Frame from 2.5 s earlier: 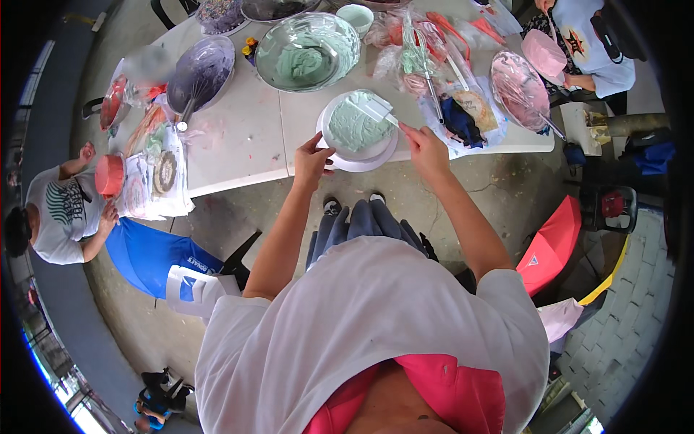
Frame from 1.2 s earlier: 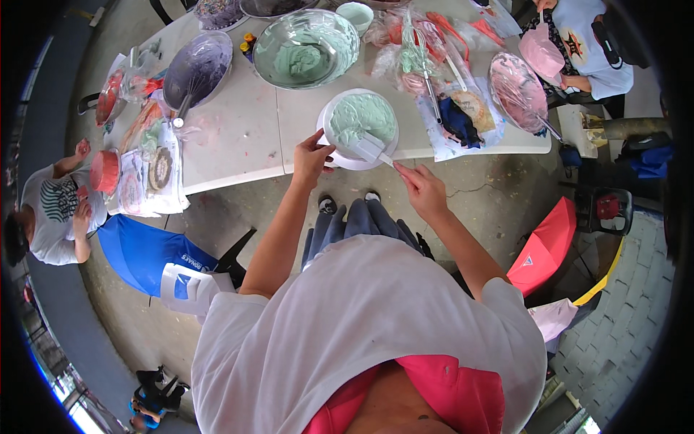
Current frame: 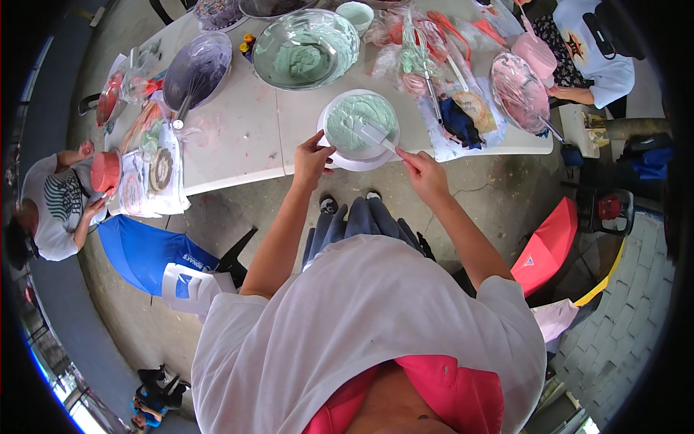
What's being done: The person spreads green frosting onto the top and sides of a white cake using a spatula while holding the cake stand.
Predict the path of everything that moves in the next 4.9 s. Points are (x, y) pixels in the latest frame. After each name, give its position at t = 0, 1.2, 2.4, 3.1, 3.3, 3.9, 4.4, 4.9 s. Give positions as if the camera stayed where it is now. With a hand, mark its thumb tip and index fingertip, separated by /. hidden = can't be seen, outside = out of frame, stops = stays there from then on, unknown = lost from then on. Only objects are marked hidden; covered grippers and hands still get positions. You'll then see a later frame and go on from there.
white plastic spatula: (381, 139) (399, 151) (388, 142) (397, 141) (411, 150) (382, 111) (371, 147) (360, 117)
right hand: (407, 163)/(398, 151) (425, 177)/(418, 164) (409, 168)/(406, 156) (420, 168)/(416, 155) (433, 176)/(429, 163) (408, 134)/(402, 123) (402, 167)/(393, 156) (389, 137)/(382, 126)

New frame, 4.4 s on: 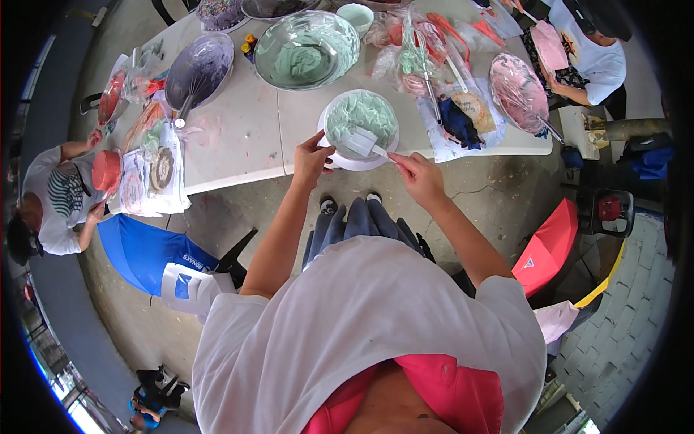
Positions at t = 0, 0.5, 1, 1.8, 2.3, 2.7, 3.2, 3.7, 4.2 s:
white plastic spatula: (371, 146) (360, 117) (382, 101) (382, 106) (408, 110) (415, 131) (420, 150) (411, 159) (372, 146)
right hand: (401, 167)/(393, 155) (389, 136)/(381, 126) (407, 125)/(402, 115) (409, 128)/(403, 118) (427, 136)/(423, 124) (434, 155)/(432, 143) (440, 173)/(437, 161) (436, 179)/(430, 168) (399, 167)/(391, 157)

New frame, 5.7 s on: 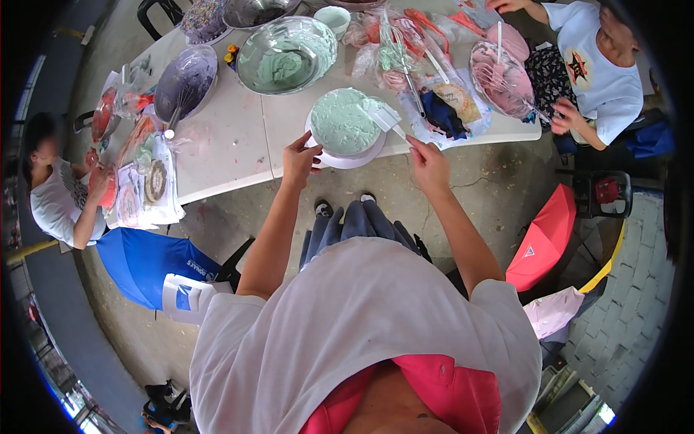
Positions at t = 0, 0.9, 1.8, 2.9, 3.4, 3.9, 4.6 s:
white plastic spatula: (391, 125) (364, 119) (363, 104) (385, 117) (363, 111) (355, 115) (358, 106)
right hand: (412, 151)/(408, 139) (396, 134)/(387, 125) (394, 120)/(386, 111) (411, 140)/(407, 128) (391, 130)/(384, 120) (383, 132)/(375, 123) (387, 123)/(379, 114)

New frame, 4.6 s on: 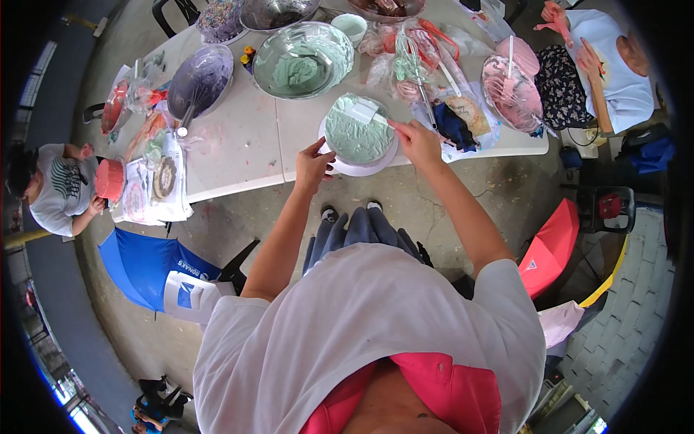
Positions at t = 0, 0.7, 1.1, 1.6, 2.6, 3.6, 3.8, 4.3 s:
white plastic spatula: (372, 115) (388, 122) (388, 134) (407, 129) (376, 142) (369, 131) (369, 118) (376, 109)
right hand: (399, 134)/(392, 124) (411, 145)/(406, 134) (411, 159)/(407, 147) (424, 158)/(422, 144) (398, 172)/(391, 157) (397, 155)/(388, 141) (393, 145)/(385, 131) (399, 138)/(392, 124)

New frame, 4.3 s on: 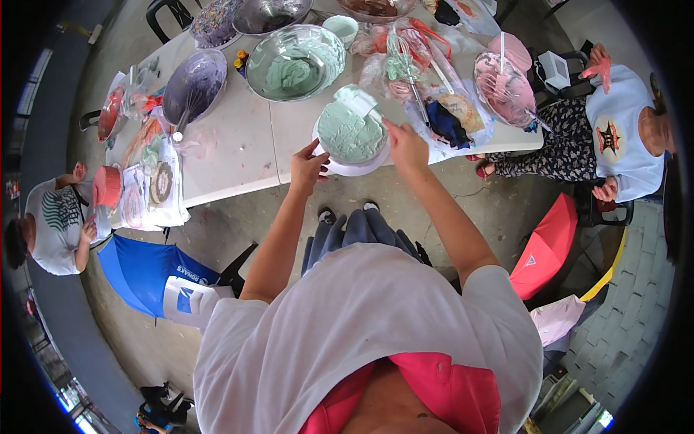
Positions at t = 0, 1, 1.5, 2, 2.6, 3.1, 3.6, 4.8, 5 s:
white plastic spatula: (369, 109) (388, 130) (382, 146) (388, 154) (404, 139) (403, 126) (380, 113) (362, 127) (385, 147)
right hand: (393, 137)/(384, 123) (407, 161)/(402, 144) (401, 179)/(397, 161) (406, 187)/(402, 170) (413, 172)/(412, 155) (415, 158)/(412, 141) (404, 135)/(400, 122) (396, 138)/(388, 127) (416, 150)/(408, 140)

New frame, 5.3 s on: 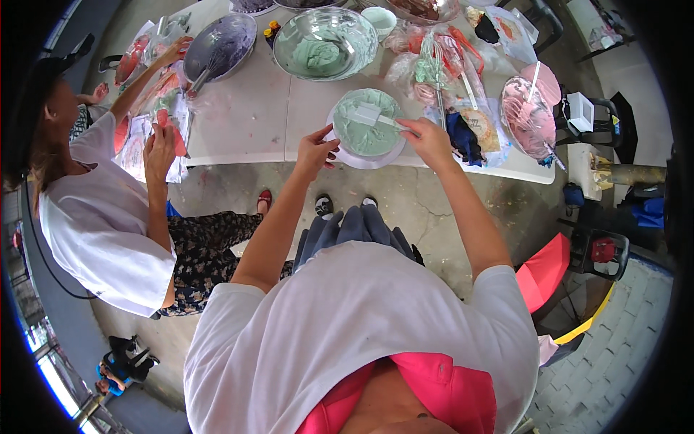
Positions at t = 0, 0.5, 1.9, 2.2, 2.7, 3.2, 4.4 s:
white plastic spatula: (375, 117) (374, 138) (401, 158) (379, 153) (382, 143) (389, 138) (376, 118)
right hand: (405, 134)/(401, 124) (404, 154)/(400, 145) (410, 197)/(412, 181) (395, 190)/(396, 173) (400, 181)/(401, 164) (407, 176)/(408, 159) (394, 150)/(393, 135)

